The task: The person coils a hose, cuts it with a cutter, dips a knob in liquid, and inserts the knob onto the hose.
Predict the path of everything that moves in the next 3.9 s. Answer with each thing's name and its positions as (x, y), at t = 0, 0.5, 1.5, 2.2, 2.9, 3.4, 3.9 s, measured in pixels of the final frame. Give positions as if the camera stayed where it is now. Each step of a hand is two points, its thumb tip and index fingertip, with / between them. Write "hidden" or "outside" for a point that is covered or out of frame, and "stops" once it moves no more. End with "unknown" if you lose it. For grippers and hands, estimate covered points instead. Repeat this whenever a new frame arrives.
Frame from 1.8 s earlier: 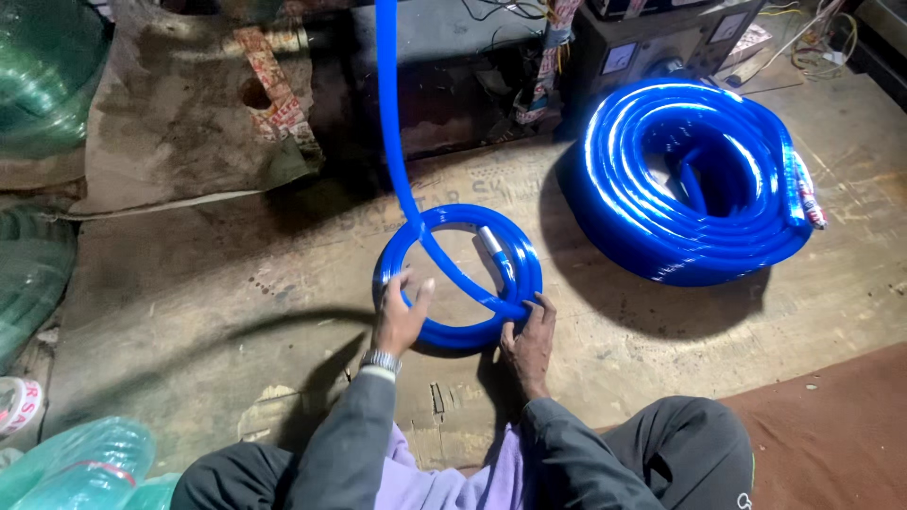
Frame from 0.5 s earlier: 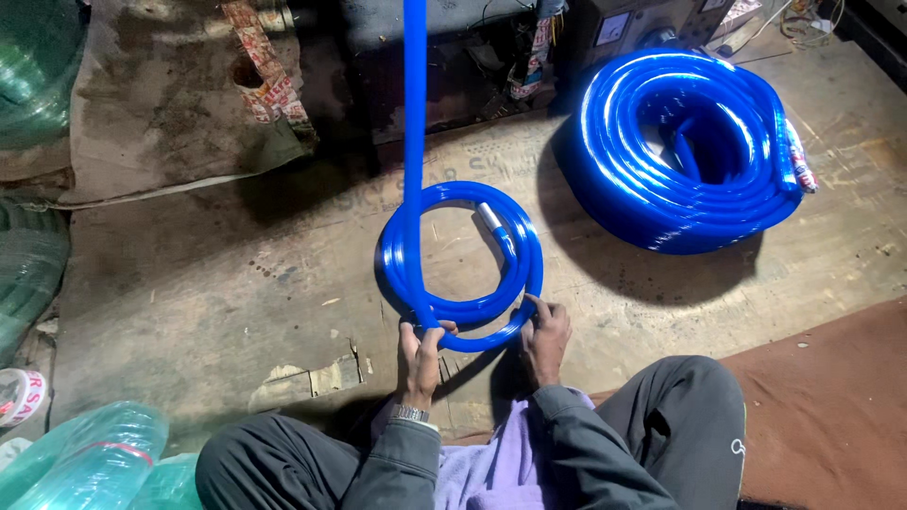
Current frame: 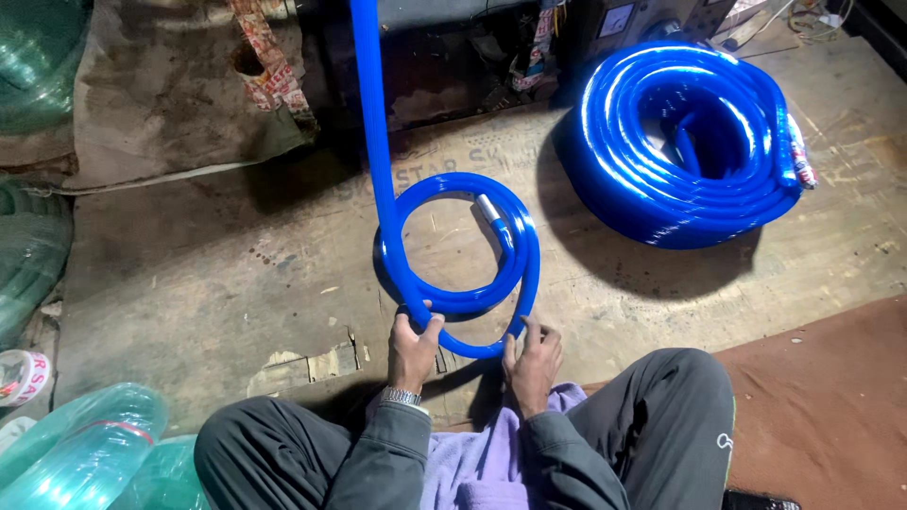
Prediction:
blue hose with a silver end fitting: (456, 184) (455, 184) (445, 175) (441, 179) stops
left hand: (438, 312)/(426, 306) (440, 290)/(429, 301) (380, 241)/(380, 249) (388, 247)/(365, 246) (366, 255)/(345, 235) (372, 253)/(354, 232) (376, 253)/(364, 233)
right hand: (509, 339)/(523, 318) (514, 283)/(535, 280) (510, 309)/(516, 287) (506, 298)/(519, 280) (485, 304)/(514, 286) (487, 299)/(518, 284) (492, 297)/(520, 282)

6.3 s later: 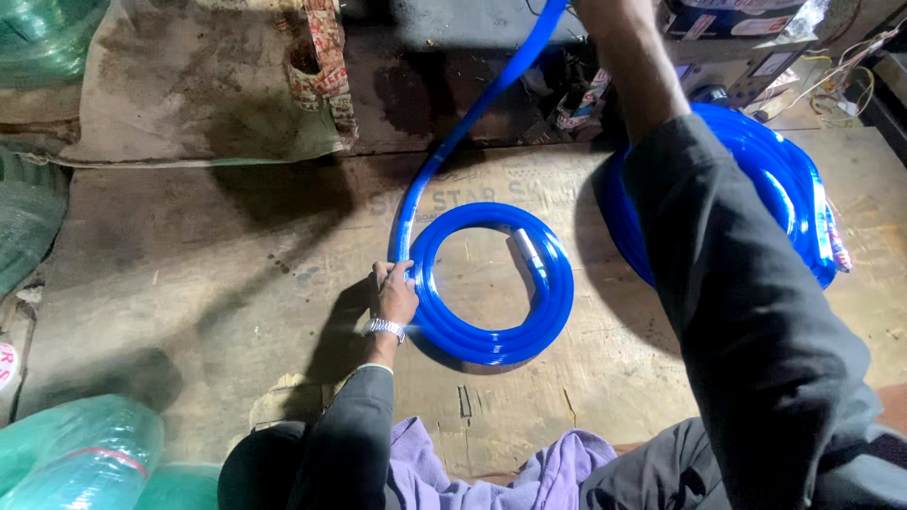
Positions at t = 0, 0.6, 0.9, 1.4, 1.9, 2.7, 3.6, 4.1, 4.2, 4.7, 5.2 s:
blue hose with a silver end fitting: (486, 215) (488, 217) (488, 215) (494, 214) (497, 215) (521, 223) (558, 242) (553, 227) (557, 229) (563, 235) (550, 223)
left hand: (411, 283)/(413, 265) (411, 282)/(413, 261) (413, 281)/(414, 260) (417, 290)/(415, 267) (418, 299)/(413, 275) (670, 113)/(614, 72) (623, 225)/(621, 198) (596, 238)/(613, 248) (603, 250)/(619, 246) (612, 287)/(609, 312) (609, 300)/(602, 340)

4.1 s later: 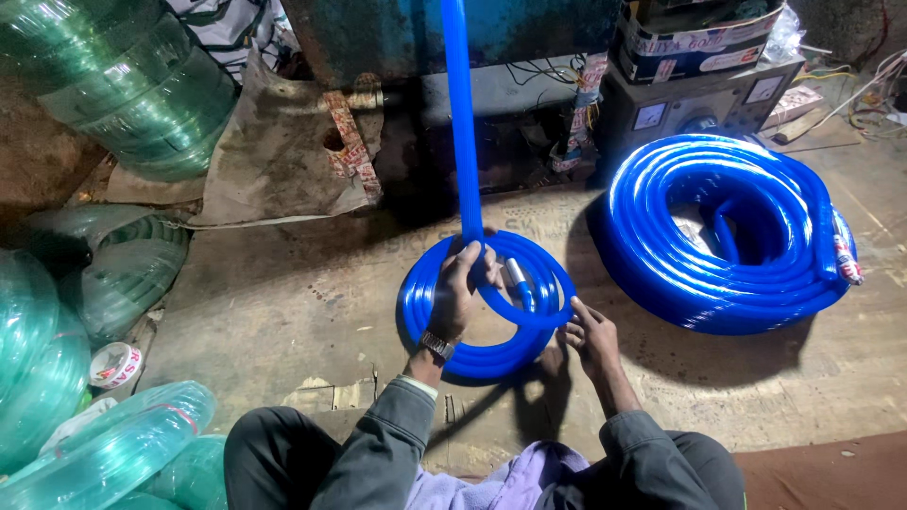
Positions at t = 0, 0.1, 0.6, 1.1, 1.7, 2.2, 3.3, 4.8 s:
blue hose with a silver end fitting: (483, 242) (485, 243) (486, 246) (488, 241) (487, 243) (484, 244) (482, 244) (463, 242)
left hand: (475, 239)/(497, 248) (477, 247)/(499, 245) (495, 277)/(499, 299) (496, 289)/(494, 321) (487, 311)/(488, 342) (484, 325)/(487, 353) (457, 335)/(468, 352) (388, 303)/(398, 308)
right hand: (572, 295)/(576, 306) (570, 295)/(573, 305) (573, 288)/(584, 271) (572, 302)/(584, 291) (563, 320)/(580, 307) (559, 326)/(574, 310) (552, 334)/(569, 312) (543, 343)/(561, 321)

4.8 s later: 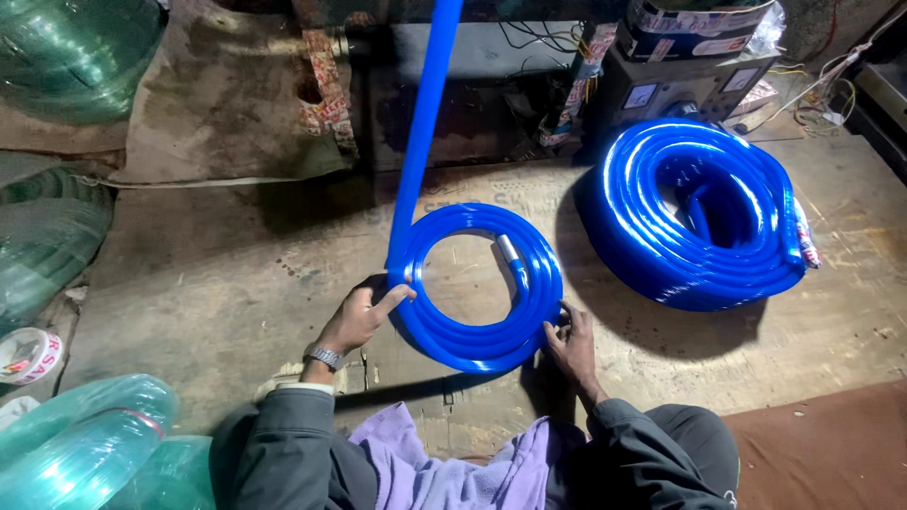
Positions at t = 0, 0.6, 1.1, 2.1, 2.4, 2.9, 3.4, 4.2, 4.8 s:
left hand: (406, 287)/(413, 291) (403, 284)/(392, 295) (392, 291)/(381, 291) (401, 281)/(385, 264) (389, 280)/(373, 264) (394, 287)/(377, 267) (395, 288)/(376, 267) (392, 287)/(376, 265) (392, 290)/(392, 264)
right hand: (543, 323)/(560, 301) (519, 349)/(550, 314) (521, 364)/(551, 315) (504, 379)/(503, 362) (500, 374)/(499, 355) (491, 379)/(483, 363) (479, 379)/(462, 356) stops

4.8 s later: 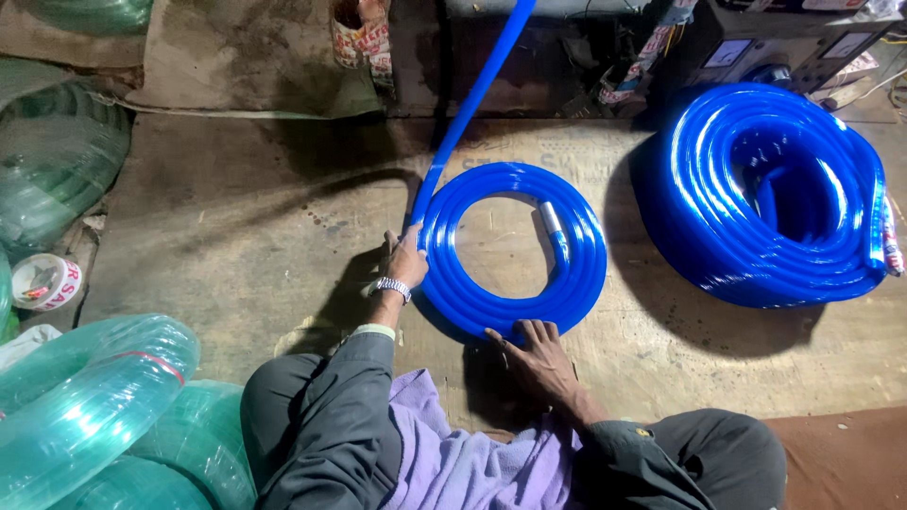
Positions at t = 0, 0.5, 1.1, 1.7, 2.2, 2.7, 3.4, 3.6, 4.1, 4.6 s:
right hand: (508, 359)/(491, 333) (537, 170)/(548, 141) outside (672, 52)/(692, 24) (636, 84)/(652, 64) (620, 114)/(641, 92) (614, 139)/(633, 121) (622, 146)/(642, 128) (609, 163)/(627, 144) (625, 140)/(640, 129)

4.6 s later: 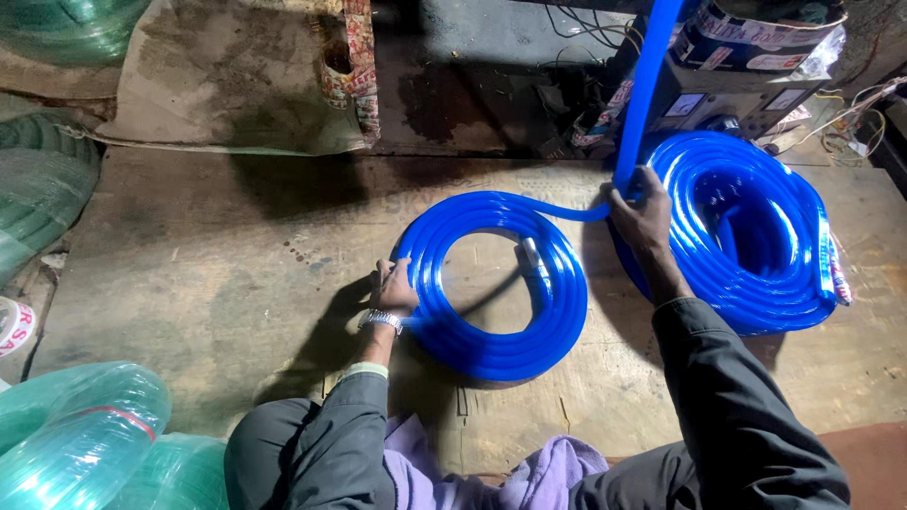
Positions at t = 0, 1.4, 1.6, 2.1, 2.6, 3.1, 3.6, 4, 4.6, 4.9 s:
blue hose with a silver end fitting: (489, 211) (489, 215) (490, 215) (490, 217) (494, 216) (504, 216) (511, 220) (529, 229) (546, 235) (551, 246)
left hand: (404, 289)/(408, 261) (404, 295)/(408, 264) (404, 296)/(409, 264) (405, 295)/(408, 268) (411, 300)/(407, 270) (417, 308)/(412, 280) (498, 260)/(496, 249) (652, 181)/(601, 140) (602, 258)/(600, 245) (596, 296)/(598, 279)
right hand: (608, 184)/(621, 174) (634, 232)/(656, 221) (629, 245)/(654, 232) (622, 273)/(644, 255) (607, 294)/(629, 279) (607, 318)/(629, 306) (587, 335)/(604, 319) (587, 346)/(596, 327) (583, 362)/(584, 338) (588, 388)/(586, 352)

